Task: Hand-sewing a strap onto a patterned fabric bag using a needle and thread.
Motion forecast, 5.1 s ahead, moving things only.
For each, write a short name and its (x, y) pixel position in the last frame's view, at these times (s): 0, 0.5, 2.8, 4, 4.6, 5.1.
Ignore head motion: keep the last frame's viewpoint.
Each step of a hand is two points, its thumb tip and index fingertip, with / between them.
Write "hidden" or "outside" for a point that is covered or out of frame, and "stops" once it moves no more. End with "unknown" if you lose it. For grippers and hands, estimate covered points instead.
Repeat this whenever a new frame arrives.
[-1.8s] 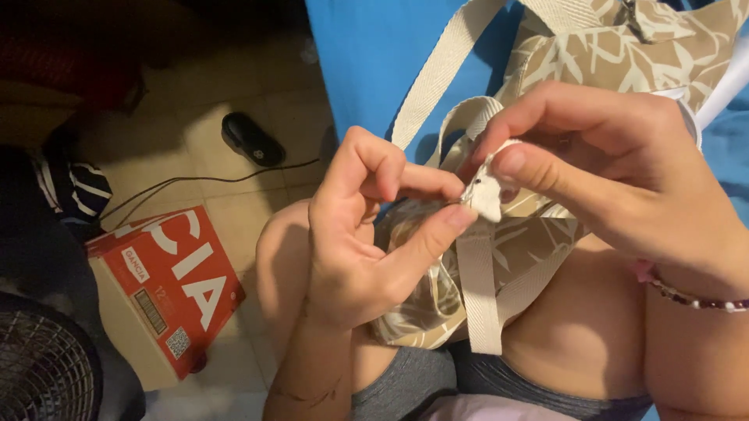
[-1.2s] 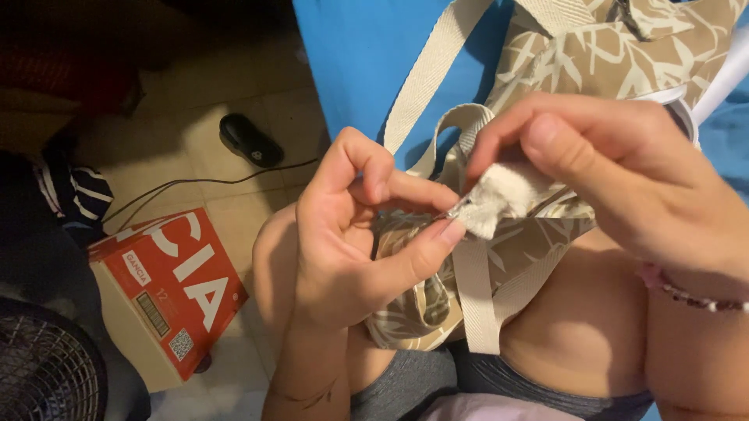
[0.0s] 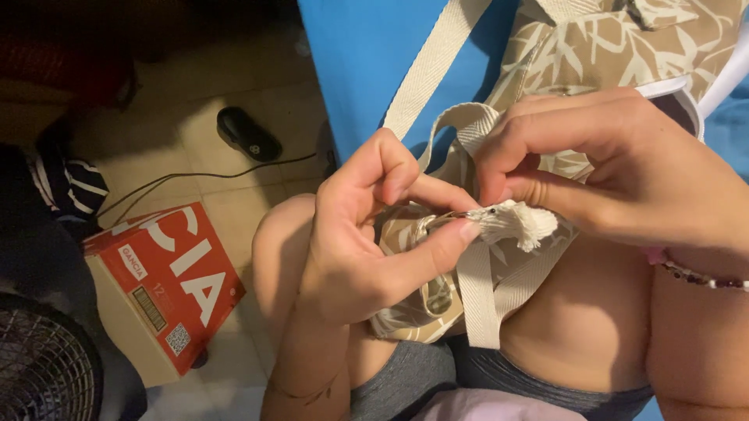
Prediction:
beige leaf-patterned bag with cream straps: (556, 166) (553, 165) (545, 178) (540, 144) stops
left hand: (474, 224)/(392, 208) (475, 232)/(393, 210) (423, 153)/(370, 159) (438, 191)/(386, 175) (440, 195)/(375, 184) (445, 186)/(375, 201)
right hand: (486, 192)/(490, 207) (485, 192)/(486, 207) outside unknown

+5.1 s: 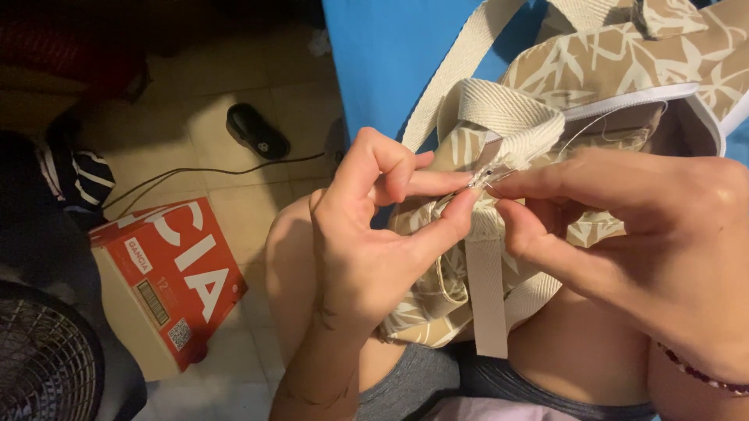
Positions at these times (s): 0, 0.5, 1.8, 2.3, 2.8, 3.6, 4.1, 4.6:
beige leaf-patterned bag with cream straps: (562, 152) (556, 151) (551, 225) (551, 225) (551, 225) (575, 194) (567, 196) (579, 210)
left hand: (473, 194)/(405, 206) (479, 199)/(411, 228) unknown

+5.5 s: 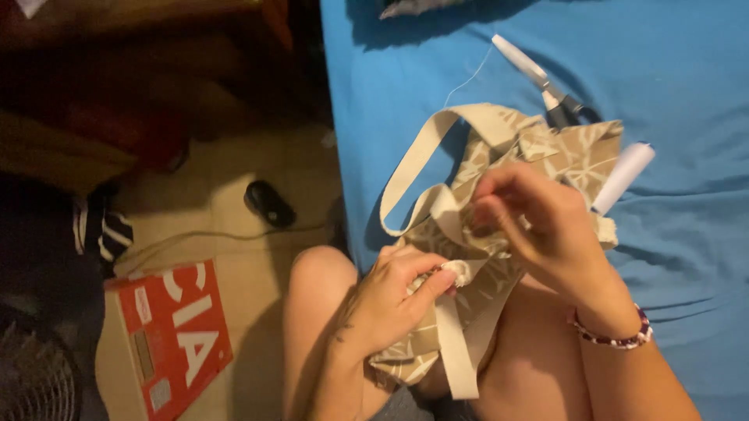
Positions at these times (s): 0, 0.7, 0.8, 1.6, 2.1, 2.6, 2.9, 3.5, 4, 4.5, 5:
beige leaf-patterned bag with cream straps: (491, 246) (501, 234) (503, 235) (502, 238) (503, 240) (503, 247) (562, 245) stops
sewing needle with white thread: hidden hidden hidden hidden hidden (702, 110) (731, 111) (638, 241) (624, 233) (611, 225) hidden
white thread spool with blue ends: (624, 177) (624, 177) (624, 177) (624, 177) (624, 177) (624, 177) (624, 177) (628, 178) (626, 182) (645, 153) (639, 177)
left hand: (453, 271)/(444, 292) (468, 273)/(463, 268) (469, 271)/(464, 266) (475, 273)/(469, 269) (477, 273)/(469, 270) (475, 275)/(468, 270) (586, 264)/(587, 237) (660, 182)/(625, 145) (656, 165)/(636, 128) (688, 133)/(645, 95) (689, 170)/(647, 130)
right hand: (481, 203)/(481, 201) (668, 151)/(666, 143) (661, 153)/(657, 147) (645, 170)/(636, 155) (610, 176)/(609, 173) (702, 119)/(711, 121) outside (668, 197)/(671, 194) (646, 97)/(657, 91) (694, 99)/(691, 100) (701, 165)/(707, 155)

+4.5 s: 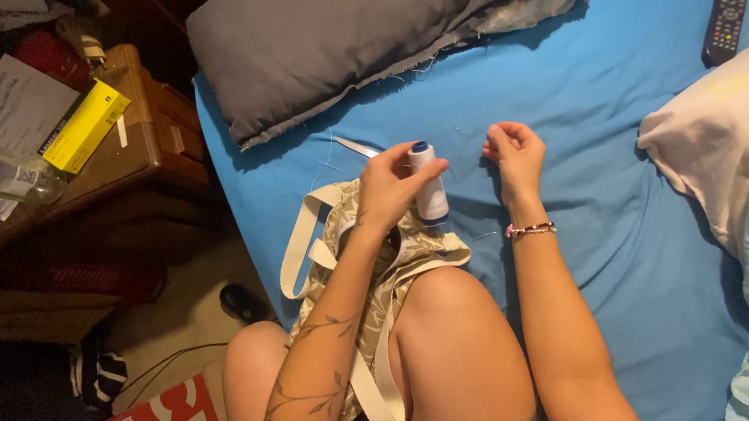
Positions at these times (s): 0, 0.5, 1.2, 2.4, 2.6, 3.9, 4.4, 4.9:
beige leaf-patterned bag with cream straps: (377, 275) (377, 275) (377, 275) (377, 275) (377, 275) (377, 275) (377, 275) (359, 296)
white thread spool with blue ends: (428, 185) (456, 198) (492, 198) (420, 224) (426, 222) (379, 116) (366, 135) (366, 135)
left hand: (447, 165)/(424, 145) (486, 183)/(454, 163) (518, 194)/(480, 175) (410, 221)/(402, 203) (417, 220)/(406, 202) (372, 109)/(363, 110) (310, 226)/(308, 211) (345, 321)/(348, 314)
right hand: (491, 130)/(494, 130) (496, 177)/(499, 169) (528, 186)/(536, 188) (462, 220)/(470, 221) (469, 219)/(474, 221) (513, 212)/(509, 208) (490, 240)/(493, 237) (478, 222)/(464, 216)

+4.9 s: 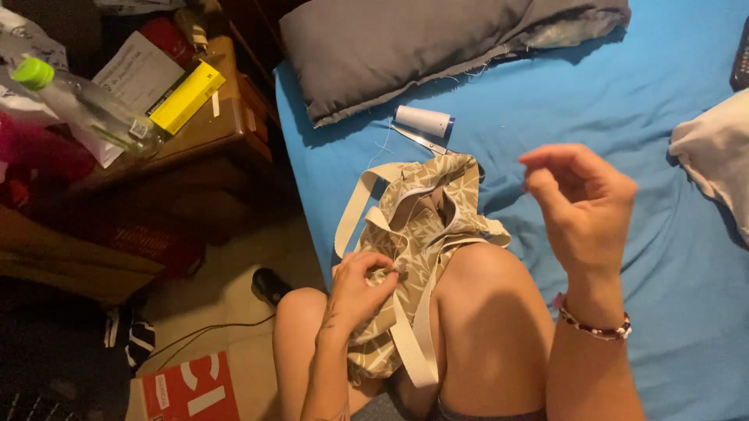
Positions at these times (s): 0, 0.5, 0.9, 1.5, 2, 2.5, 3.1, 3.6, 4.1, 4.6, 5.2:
beige leaf-patterned bag with cream straps: (410, 251) (395, 259) (403, 251) (399, 239) (392, 246) (383, 231) (369, 216) (368, 219) (366, 218) (381, 249) (382, 279)
left hand: (393, 275)/(395, 271) (379, 259)/(383, 253) (385, 263)/(380, 255) (396, 261)/(389, 260) (389, 278)/(380, 280) (374, 269)/(382, 269) (367, 278)/(374, 273) (369, 280)/(370, 273) (368, 274)/(370, 265) (385, 325)/(391, 299) (345, 286)/(354, 292)
right hand: (535, 167)/(524, 161) (403, 174)/(395, 172) (372, 232)/(374, 236) (353, 228)/(367, 235) (367, 196)/(383, 204) (389, 178)/(380, 188) (363, 246)/(367, 265) (365, 240)/(373, 265) (365, 235)/(368, 250) (370, 220)/(370, 221) (385, 275)/(380, 279)

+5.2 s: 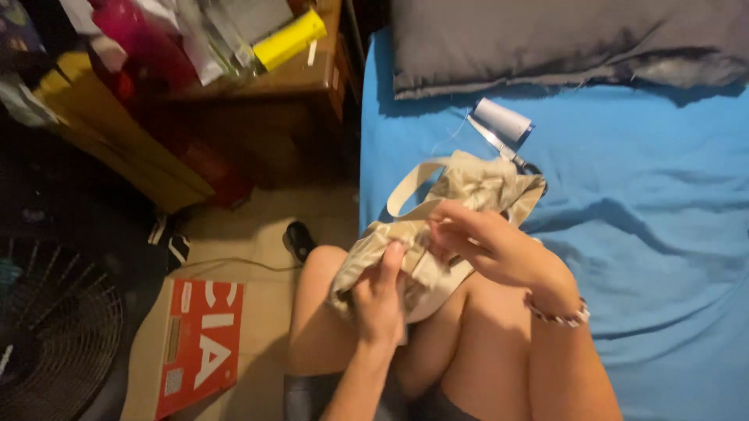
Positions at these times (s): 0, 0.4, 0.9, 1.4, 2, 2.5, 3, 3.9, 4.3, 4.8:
beige leaf-patterned bag with cream straps: (433, 240) (382, 286) (395, 222) (404, 193) (399, 181) (395, 159) (396, 161) (394, 166) (394, 167) (393, 174)
sewing needle with white thread: hidden hidden hidden (573, 150) (497, 159) (444, 166) (432, 170) stops
left hand: (398, 234)/(401, 246) (405, 334)/(416, 282) (444, 167)/(435, 180) (443, 184)/(421, 177) (419, 164)/(411, 156) (420, 175)/(411, 167) (425, 181)/(416, 174) (426, 180)/(420, 173) stops
right hand: (439, 235)/(433, 238) (665, 333)/(640, 258) (450, 158)/(444, 153) (588, 118)/(590, 125) (636, 130)/(636, 111) (466, 152)/(454, 160) (458, 159)/(442, 170) (448, 157)/(439, 169) (451, 160)/(439, 166) (421, 179)/(425, 174)

